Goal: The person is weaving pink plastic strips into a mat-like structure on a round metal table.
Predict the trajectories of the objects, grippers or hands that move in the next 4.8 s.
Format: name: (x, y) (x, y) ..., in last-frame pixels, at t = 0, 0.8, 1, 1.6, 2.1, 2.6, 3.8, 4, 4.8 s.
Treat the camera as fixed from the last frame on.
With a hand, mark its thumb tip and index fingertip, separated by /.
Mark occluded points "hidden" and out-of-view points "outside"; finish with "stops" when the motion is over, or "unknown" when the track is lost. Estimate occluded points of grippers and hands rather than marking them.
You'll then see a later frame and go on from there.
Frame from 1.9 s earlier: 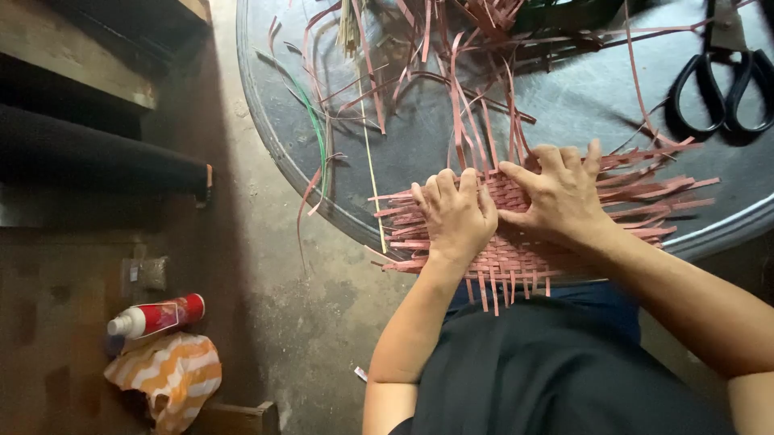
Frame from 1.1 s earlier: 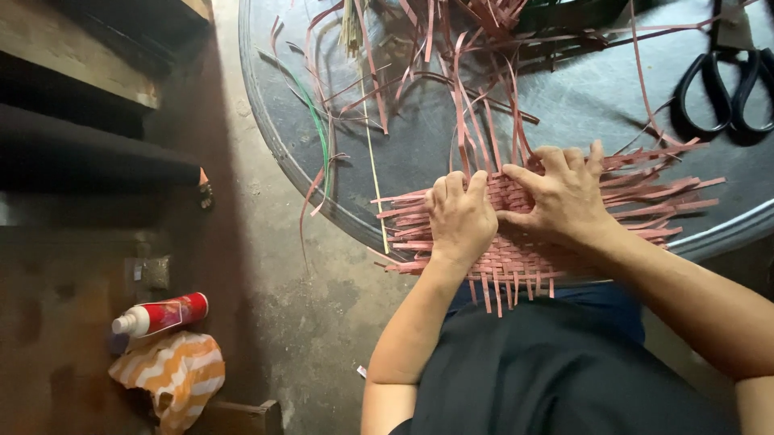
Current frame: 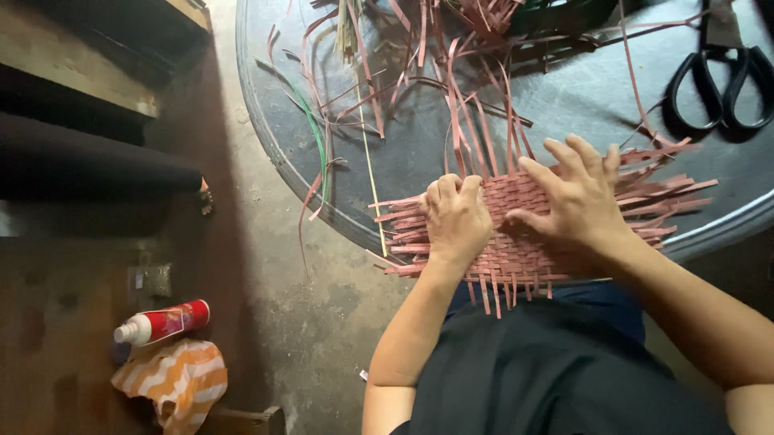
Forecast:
pink woven mat: (515, 226) (517, 226) (516, 225) (515, 222) (503, 200) stops
left hand: (479, 194)/(477, 189) (499, 213)/(475, 179) (500, 212)/(478, 179) (489, 206)/(475, 177) (483, 239)/(470, 215) (502, 231)/(500, 214) (489, 216)/(495, 212) (487, 214)/(494, 212) (495, 233)/(491, 212)
right hand: (511, 211)/(525, 166) (509, 228)/(528, 168) (509, 227)/(528, 169) (505, 249)/(513, 185) (521, 224)/(522, 170) (518, 229)/(519, 205) (509, 210)/(518, 203) (515, 206)/(519, 202) (515, 226)/(518, 204)

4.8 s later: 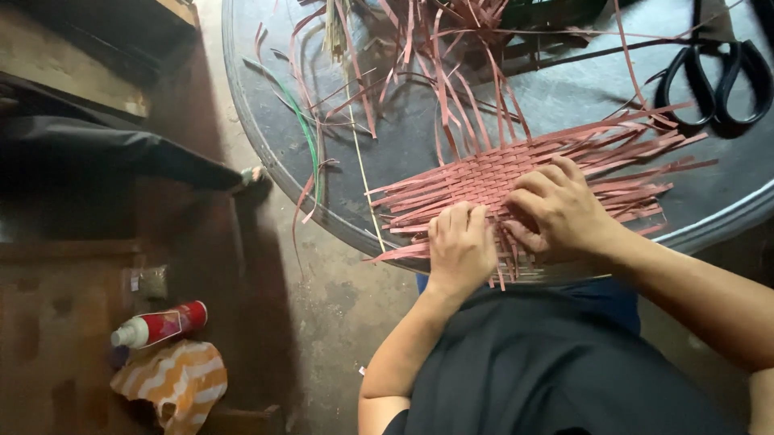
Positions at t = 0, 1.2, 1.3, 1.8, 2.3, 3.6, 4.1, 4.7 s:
left hand: (489, 230)/(484, 210) (473, 226)/(481, 219) (478, 227)/(482, 220) (477, 226)/(481, 222) (479, 227)/(482, 224) (487, 240)/(483, 228) (484, 237)/(475, 228) (477, 253)/(471, 233)
right hand: (508, 223)/(511, 201) (512, 216)/(507, 207) (519, 218)/(508, 208) (519, 222)/(511, 213) (520, 223)/(512, 214) (525, 233)/(514, 212) (525, 237)/(510, 210) (533, 248)/(512, 213)

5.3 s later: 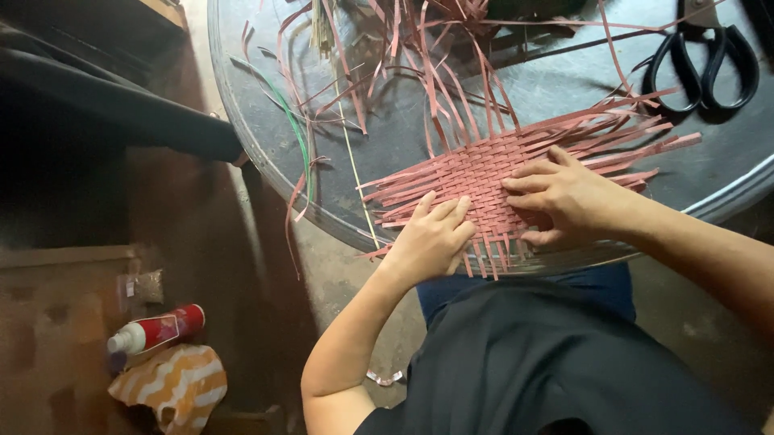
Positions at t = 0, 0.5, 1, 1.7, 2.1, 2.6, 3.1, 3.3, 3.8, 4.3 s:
pink woven mat: (489, 187) (488, 186) (489, 185) (487, 200) (503, 192) stops
single pink plastic strip: (287, 64) (287, 64) (287, 64) (287, 64) (287, 64) (287, 64) (287, 64) (287, 64) (295, 99) (304, 100)
left hand: (469, 243)/(468, 228) (468, 238)/(468, 228) (468, 240)/(469, 228) (468, 224)/(463, 208) (511, 221)/(474, 162) (503, 218)/(479, 172) (493, 222)/(477, 195) (381, 170)/(392, 168) (328, 106)/(323, 142) (333, 108)/(328, 131)
right hand: (526, 238)/(508, 203) (539, 235)/(510, 202) (540, 223)/(511, 207) (485, 222)/(470, 171) (518, 232)/(478, 170) (482, 174)/(472, 140) (476, 178)/(467, 134) (477, 159)/(471, 127) (516, 93)/(517, 82) (528, 81)/(531, 68)

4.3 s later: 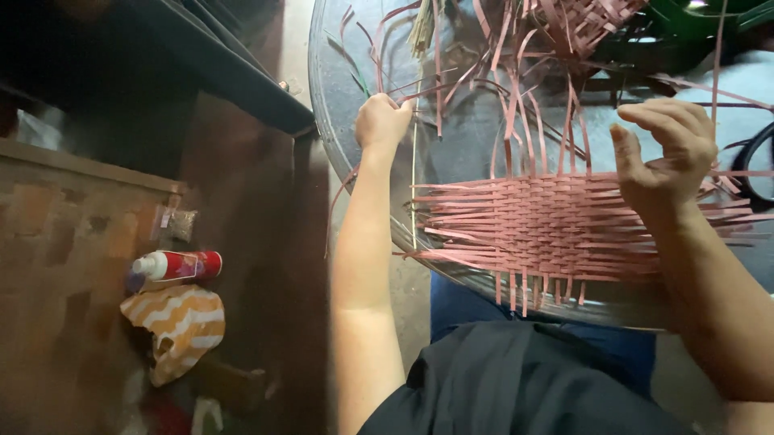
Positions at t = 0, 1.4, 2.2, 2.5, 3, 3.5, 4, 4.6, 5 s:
single pink plastic strip: (385, 87) (427, 104) (596, 134) (628, 136) (636, 161) (639, 162) (623, 150) (629, 161) (628, 157)
left hand: (412, 101)/(400, 121) (462, 113)/(464, 117) (532, 136)/(544, 138) (545, 142)/(544, 112) (559, 146)/(556, 140) (575, 146)/(573, 115) (574, 145)/(571, 112) (584, 151)/(585, 143) (589, 144)/(584, 153)
right hand: (615, 122)/(622, 110) (603, 131)/(603, 122) (624, 138)/(631, 125) (630, 136)/(645, 121) (649, 155)/(652, 155) (650, 166)/(641, 164) (637, 162)/(607, 141) (636, 161)/(627, 161) (630, 157)/(626, 157)

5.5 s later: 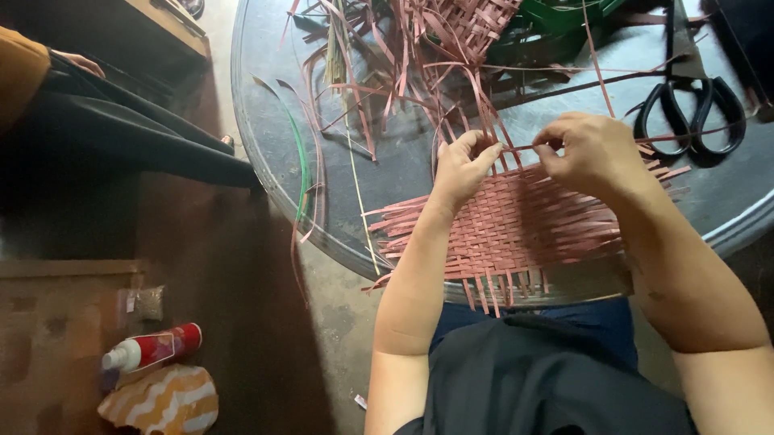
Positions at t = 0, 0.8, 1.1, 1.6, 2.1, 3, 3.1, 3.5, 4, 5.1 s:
single pink plastic strip: (537, 146) (529, 150) (527, 150) (522, 153) (521, 154) (537, 155) (538, 154) (528, 153) (533, 159) (496, 161)
left hand: (498, 145)/(501, 152) (492, 155)/(497, 140) (490, 157)/(496, 141) (479, 156)/(484, 118) (486, 165)/(485, 162) (489, 155)/(484, 170) (491, 158)/(486, 166) (476, 163)/(470, 175) (467, 174)/(454, 174) (483, 154)/(475, 165)
right hand: (540, 148)/(536, 147) (532, 150)/(528, 148) (537, 149)/(528, 147) (534, 151)/(524, 150) (535, 152)/(522, 148) (553, 152)/(543, 157) (550, 149)/(543, 154) (529, 151)/(528, 149) (547, 125)/(550, 119) (500, 171)/(491, 162)

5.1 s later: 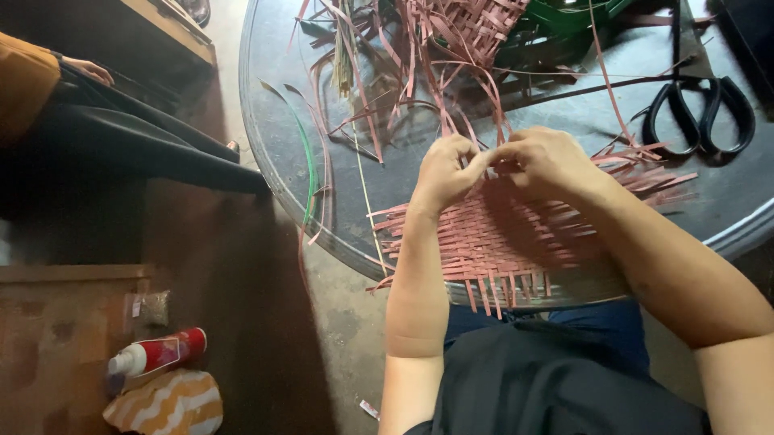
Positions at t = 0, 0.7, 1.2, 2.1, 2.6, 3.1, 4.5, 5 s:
single pink plastic strip: (502, 163) (492, 170) (493, 170) (489, 166) (486, 168) (482, 174) (473, 181) (476, 175)
left hand: (489, 156)/(481, 166) (482, 139)/(472, 145) (487, 155)/(478, 150) (467, 160)/(467, 154) (476, 169)/(471, 167) (461, 181)/(455, 184) (461, 165)/(467, 163) (470, 169)/(472, 168)
right hand: (506, 173)/(497, 164) (518, 175)/(502, 169) (516, 173)/(501, 166) (500, 170)/(496, 166) (511, 169)/(495, 167) (514, 163)/(498, 161) (499, 181)/(479, 178) (497, 177)/(481, 173)

